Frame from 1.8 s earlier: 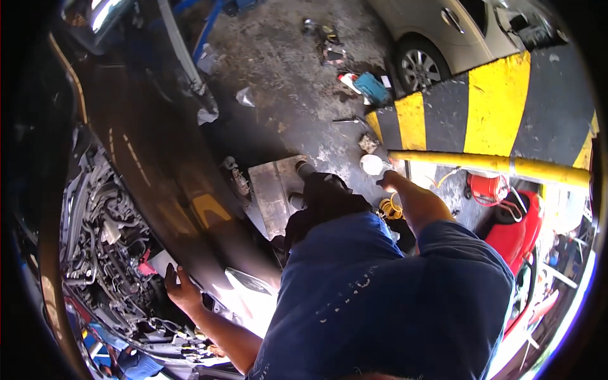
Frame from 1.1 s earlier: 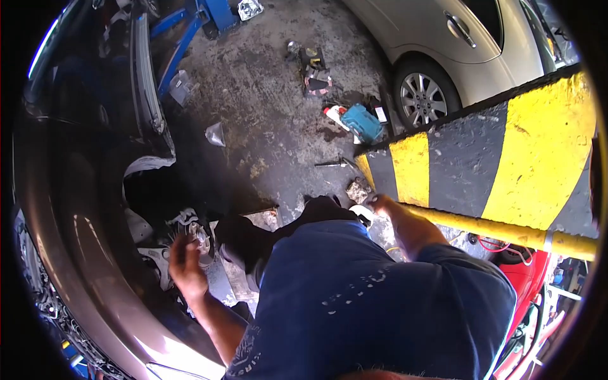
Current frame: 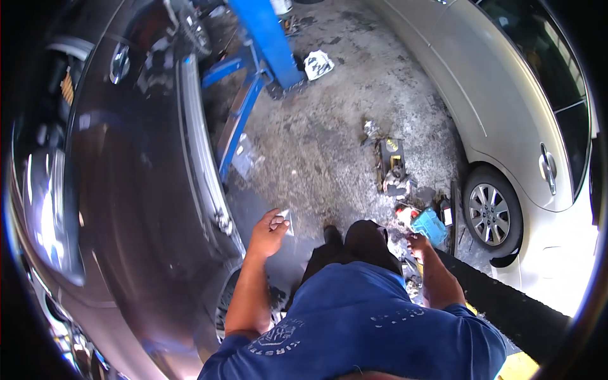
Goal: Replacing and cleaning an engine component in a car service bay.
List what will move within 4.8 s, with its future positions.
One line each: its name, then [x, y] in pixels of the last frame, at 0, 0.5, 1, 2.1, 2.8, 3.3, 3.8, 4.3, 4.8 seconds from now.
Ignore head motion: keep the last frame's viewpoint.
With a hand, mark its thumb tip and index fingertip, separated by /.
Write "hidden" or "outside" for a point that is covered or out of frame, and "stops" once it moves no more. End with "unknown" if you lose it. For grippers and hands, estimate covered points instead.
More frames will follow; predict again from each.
flat gray rectangular sheet: hidden hidden hidden hidden hidden hidden [278, 15] [283, 35] [303, 19]
left hand: [289, 222]/[280, 211] [315, 123]/[307, 119] [358, 103]/[354, 102] [278, 39]/[277, 43] unknown
right hand: [405, 240]/[406, 238] [403, 186]/[403, 187] [379, 205]/[376, 211] [371, 45]/[379, 49] [283, 24]/[287, 25] [272, 37]/[275, 38] [279, 18]/[280, 17] [279, 31]/[279, 30] [302, 18]/[302, 20]

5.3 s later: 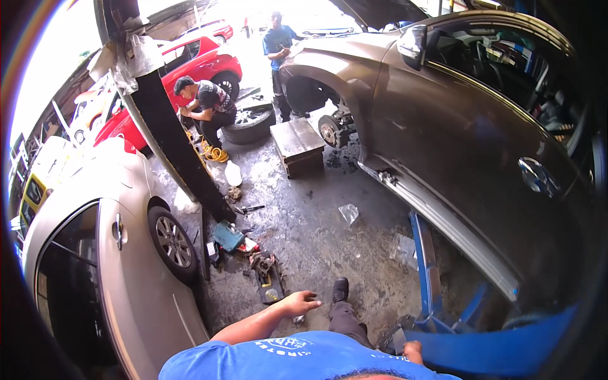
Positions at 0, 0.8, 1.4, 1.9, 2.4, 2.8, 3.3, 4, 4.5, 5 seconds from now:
flat gray rectangular sheet: [399, 340] [358, 195] [325, 151] [309, 131] [320, 139] [300, 129] [295, 140] [304, 137] [309, 135] [296, 155]
left hand: [320, 302]/[313, 295] [267, 247]/[264, 256] [242, 164]/[241, 171] [246, 147]/[244, 154] [252, 117]/[249, 121] [254, 114]/[252, 118] [259, 114]/[257, 118] [259, 112]/[255, 117] [253, 109]/[251, 114] [256, 113]/[255, 117]
right hand: [405, 341]/[406, 341] [366, 192]/[366, 191] [329, 146]/[330, 147] [315, 126]/[317, 126] [326, 135]/[328, 136] [304, 126]/[307, 127] [298, 139]/[301, 140] [303, 160]/[305, 160] [313, 133]/[315, 134] [296, 157]/[298, 157]

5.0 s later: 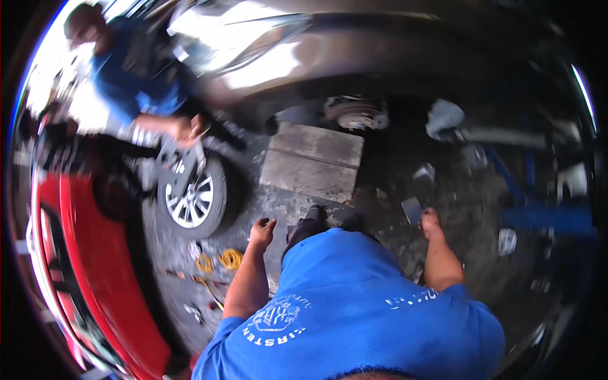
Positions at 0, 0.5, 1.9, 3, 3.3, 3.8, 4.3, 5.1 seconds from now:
silver metal engine valve body: hidden [460, 265] [460, 265] [462, 264] [480, 259] [462, 283] [386, 293] [270, 229]
flat gray rectangular sheet: [412, 210] [378, 289] [405, 293] [423, 231] [428, 238] [401, 213] [365, 187] outside
left hand: [274, 218]/[269, 220] [291, 176]/[287, 178] [460, 256]/[460, 250] [467, 260]/[468, 256] [480, 255]/[481, 251] [464, 277]/[464, 275] [391, 292]/[391, 295] [281, 231]/[281, 236]
right hand: [420, 214]/[419, 211] [377, 296]/[377, 294] [406, 296]/[402, 294] [426, 233]/[423, 227] [433, 238]/[427, 232] [403, 209]/[396, 210] [379, 187]/[365, 183] outside

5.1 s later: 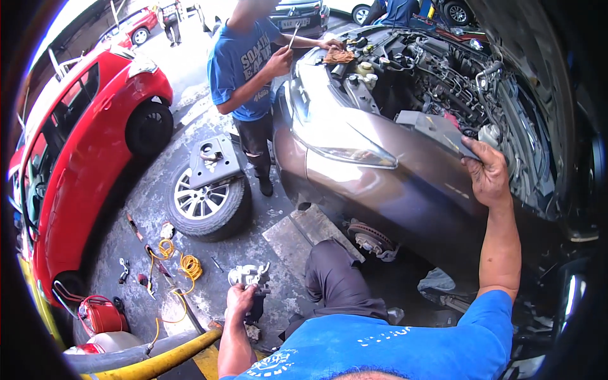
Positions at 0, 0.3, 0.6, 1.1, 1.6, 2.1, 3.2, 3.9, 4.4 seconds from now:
silver metal engine valve body: [248, 278] [255, 196] [290, 90] [387, 24] [425, 70] [420, 92] [418, 106] [414, 107] [410, 106]
flat gray rectangular sheet: [456, 142] [445, 106] [461, 121] [481, 122] [464, 155] hidden hidden hidden hidden
left hand: [255, 286]/[251, 288] [261, 230]/[253, 242] [288, 139]/[273, 150] [387, 61]/[371, 59] [425, 102]/[414, 103] [420, 109]/[410, 105] stops
right hand: [466, 159]/[464, 140] [456, 116]/[454, 108] [464, 129]/[466, 125] [491, 118]/[486, 127] [463, 157]/[465, 156] [455, 161]/[455, 160] [463, 173]/[464, 169] [461, 173]/[463, 170] [457, 178]/[459, 175]

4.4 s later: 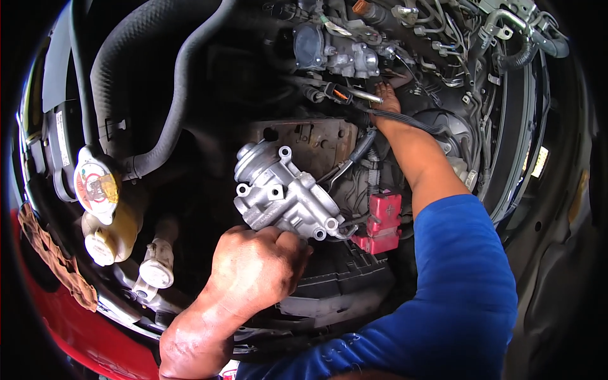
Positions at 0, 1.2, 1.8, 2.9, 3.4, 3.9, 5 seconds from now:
silver metal engine valve body: [283, 193] [282, 195] [289, 196] [285, 195] [285, 196] [289, 193] [328, 185]
left hand: [308, 253]/[285, 258] [302, 251]/[283, 255] [304, 246]/[281, 249] [298, 248]/[277, 252] [296, 247]/[275, 254] [298, 250]/[277, 254] [318, 234]/[299, 225]
right hand: [376, 105]/[376, 91] [378, 107]/[380, 89] [372, 106]/[372, 102] [394, 75]/[384, 69] [378, 69]/[378, 63] [376, 67]/[377, 64] [411, 144]/[412, 144]

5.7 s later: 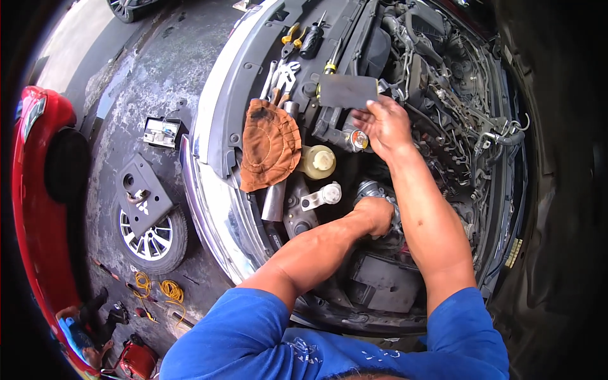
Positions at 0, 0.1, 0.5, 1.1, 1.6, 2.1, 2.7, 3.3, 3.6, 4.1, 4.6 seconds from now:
silver metal engine valve body: [372, 195] [371, 193] [375, 197] [351, 274] [245, 368] [228, 345] [239, 351] [205, 343] [208, 350] [208, 353] [193, 352]
flat gray rectangular sheet: [348, 92] [318, 77] [275, 90] hidden hidden hidden hidden hidden hidden hidden hidden
left hand: [378, 225]/[380, 219] [380, 224]/[387, 218] [392, 226]/[391, 219] [392, 321]/[394, 304] [273, 378]/[266, 369] [233, 347]/[231, 349] [244, 355]/[245, 358] [208, 345]/[212, 348] [207, 351]/[213, 351] [210, 354]/[216, 354] [192, 352]/[199, 351]
right hand: [368, 100]/[362, 95] [340, 85]/[337, 85] [417, 150]/[421, 127] [474, 288]/[482, 262] [350, 345]/[340, 334] [318, 367]/[309, 359] [325, 354]/[316, 347] [239, 324]/[233, 316] [190, 323]/[182, 314] [144, 305]/[142, 295] [128, 327]/[127, 321]

